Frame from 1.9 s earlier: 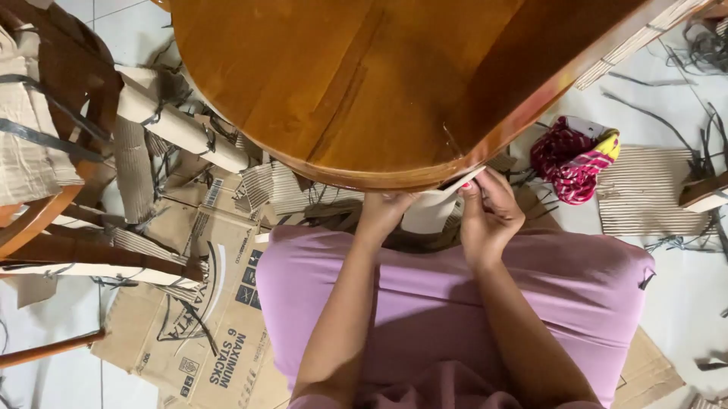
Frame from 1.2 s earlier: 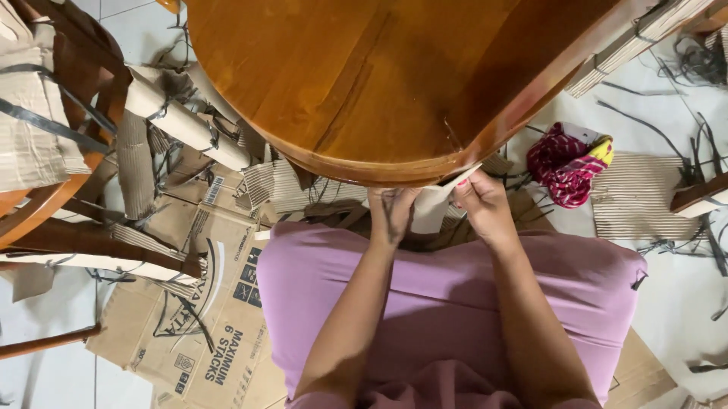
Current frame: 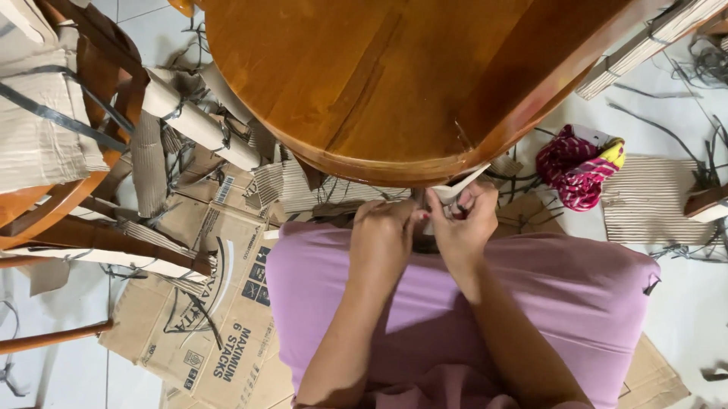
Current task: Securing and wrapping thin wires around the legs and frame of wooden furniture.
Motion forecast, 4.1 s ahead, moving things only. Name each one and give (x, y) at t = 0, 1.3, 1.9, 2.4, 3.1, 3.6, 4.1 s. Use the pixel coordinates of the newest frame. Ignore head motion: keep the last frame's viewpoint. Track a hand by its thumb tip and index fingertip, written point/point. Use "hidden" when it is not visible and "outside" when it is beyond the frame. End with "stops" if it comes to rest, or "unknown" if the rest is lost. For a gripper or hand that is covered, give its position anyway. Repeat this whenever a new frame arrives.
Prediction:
cardboard wrapping strip: (448, 195) (439, 193) (433, 197) (447, 201) (450, 199) (442, 199) (442, 199)
black plastic tie string: (438, 209) (445, 220) (448, 215) (438, 209) (435, 203) (427, 196) (428, 198)
left hand: (423, 215)/(418, 212) (446, 207)/(458, 211) (439, 209)/(449, 208) (437, 197)/(443, 201) (443, 215)/(438, 195) (424, 204)/(420, 202) (412, 208)/(416, 207)
right hand: (436, 190)/(463, 204) (438, 227)/(438, 224) (454, 211)/(457, 208) (448, 208)/(449, 212) (453, 211)/(445, 209) (442, 201)/(437, 206) (445, 205)/(432, 206)

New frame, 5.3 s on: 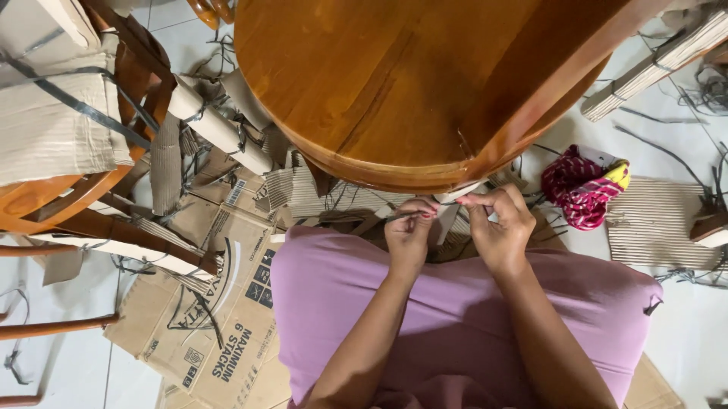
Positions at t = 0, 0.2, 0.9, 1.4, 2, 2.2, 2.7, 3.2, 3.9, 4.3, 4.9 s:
left hand: (433, 206)/(436, 214) (443, 206)/(440, 211) (435, 203)/(434, 208) (446, 205)/(441, 202) (436, 209)/(436, 215) (438, 210)/(434, 207) (433, 218)/(421, 197) (431, 217)/(421, 206) (432, 217)/(396, 193) (436, 215)/(405, 195) (416, 212)/(401, 218)
right hand: (461, 193)/(468, 197) (457, 196)/(471, 196) (467, 199)/(473, 203) (442, 225)/(444, 230) (442, 215)/(444, 204) (449, 211)/(437, 211) (453, 210)/(437, 207) (452, 208)/(439, 207) (442, 214)/(440, 214) (440, 215)/(439, 215) (453, 206)/(450, 210)

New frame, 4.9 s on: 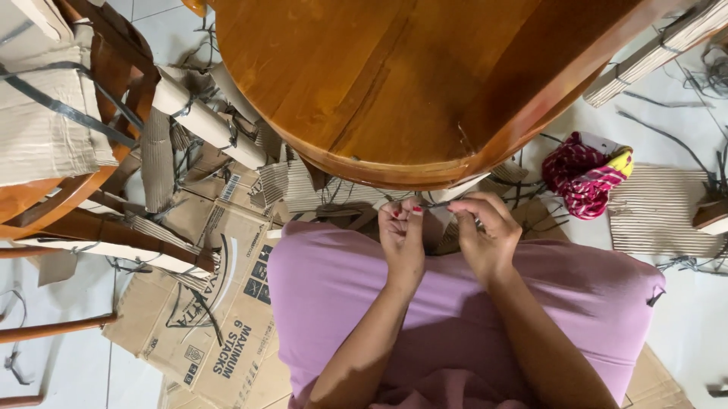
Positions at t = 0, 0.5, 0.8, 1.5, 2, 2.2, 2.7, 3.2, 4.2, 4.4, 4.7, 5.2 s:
black plastic tie string: hidden hidden hidden (469, 212) (465, 210) (480, 210) (490, 227) (490, 263) (528, 323) (585, 331) (606, 324) (471, 263)
left hand: (415, 208)/(400, 215) (437, 251)/(434, 240) (495, 262)/(496, 249) (483, 227)/(476, 214) (468, 234)/(463, 214) (484, 238)/(482, 222) (483, 257)/(486, 250) (473, 284)/(470, 276) (513, 348)/(506, 335) (563, 350)/(561, 339) (585, 340)/(583, 333) (450, 274)/(459, 245)
right hand: (453, 203)/(450, 208) (477, 226)/(482, 218) (513, 251)/(508, 247) (478, 216)/(482, 206) (480, 208)/(476, 193) (497, 213)/(486, 212) (477, 269)/(489, 264) (443, 311)/(446, 310) (519, 379)/(521, 377) (570, 378)/(585, 372) (609, 364)/(598, 345) (519, 331)/(507, 328)

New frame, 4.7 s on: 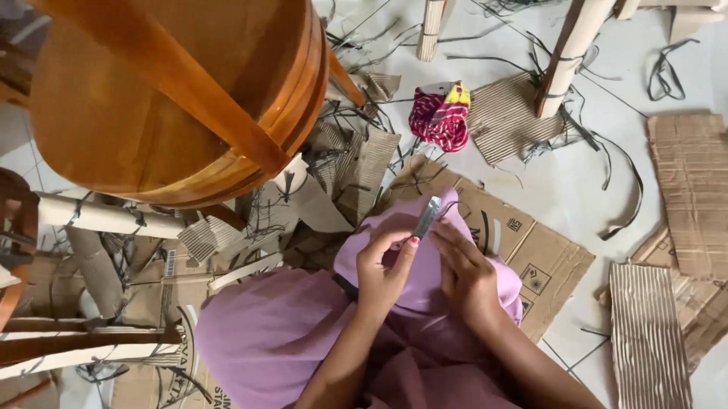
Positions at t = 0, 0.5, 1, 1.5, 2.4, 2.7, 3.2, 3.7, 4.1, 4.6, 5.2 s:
black plastic tie string: (425, 219) (328, 224) (324, 210) (316, 218) (351, 207) (344, 201) (306, 216) (337, 234) (324, 224) (330, 223) (331, 226)
left hand: (417, 239)/(414, 234) (317, 240)/(313, 214) (314, 231)/(328, 230) (306, 215)/(312, 220) (291, 233)/(292, 225) (282, 225)/(283, 217) (285, 211)/(281, 200) (310, 230)/(319, 234) (313, 216)/(321, 220) (319, 225)/(327, 235) (323, 220)/(325, 214)
right hand: (443, 247)/(429, 238) (375, 256)/(357, 258) (342, 180)/(325, 180) (323, 219)/(319, 218) (402, 155)/(399, 153) (389, 153)/(388, 148) (347, 185)/(349, 182) (357, 212)/(355, 211) (329, 219)/(329, 225) (337, 221)/(338, 228) (343, 226)/(345, 228)

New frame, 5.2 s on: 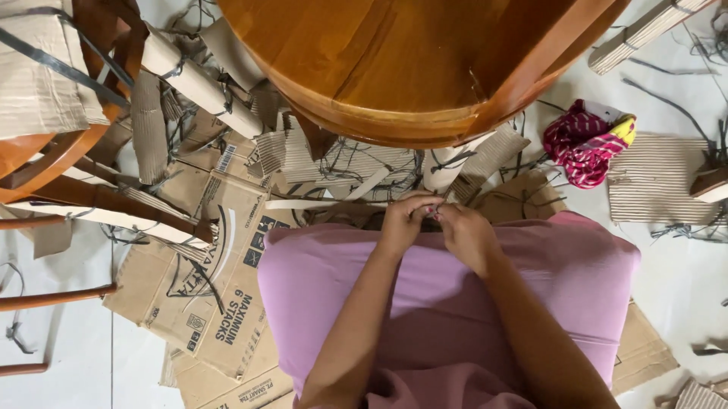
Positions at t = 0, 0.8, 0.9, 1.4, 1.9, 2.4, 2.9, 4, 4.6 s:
black plastic tie string: (433, 212) (418, 208) (419, 202) (414, 189) (429, 211) (420, 209) (429, 213) (431, 196) (433, 200)
left hand: (433, 205)/(441, 201) (427, 204)/(422, 188) (425, 202)/(418, 184) (420, 195)/(404, 170) (427, 206)/(425, 200) (414, 196)/(420, 197) (420, 196)/(419, 198) (406, 191)/(407, 189) (427, 194)/(425, 194)
right hand: (442, 217)/(442, 219) (438, 204)/(430, 206) (437, 204)/(428, 205) (438, 208)/(427, 205) (440, 213)/(432, 212) (425, 220)/(415, 217) (434, 217)/(430, 218) (448, 210)/(449, 212) (440, 215)/(437, 220)

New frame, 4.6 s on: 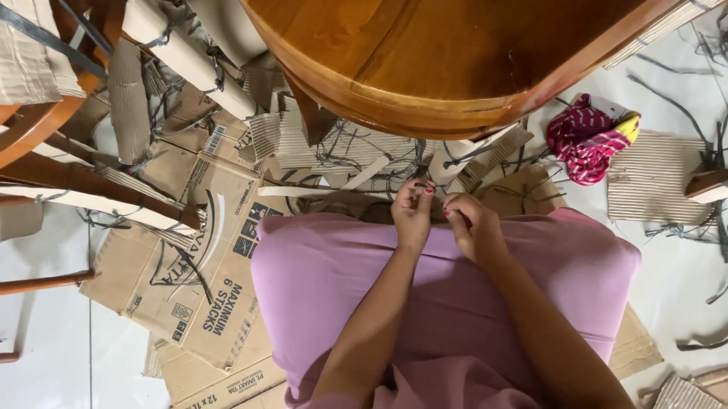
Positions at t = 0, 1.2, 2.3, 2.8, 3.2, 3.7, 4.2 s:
black plastic tie string: (437, 191) (431, 192) (435, 190) (433, 186) (426, 181) stops
left hand: (432, 184)/(430, 184) (425, 183)/(425, 180) (432, 196)/(412, 181) (421, 186)/(402, 186) (421, 241)/(418, 230) (425, 263)/(420, 259) (426, 208)/(422, 202)
right hand: (448, 207)/(445, 213) (444, 192)/(438, 192) (440, 198)/(438, 193) (461, 192)/(459, 188) (433, 238)/(429, 234) (408, 216)/(417, 217) (425, 216)/(433, 242)

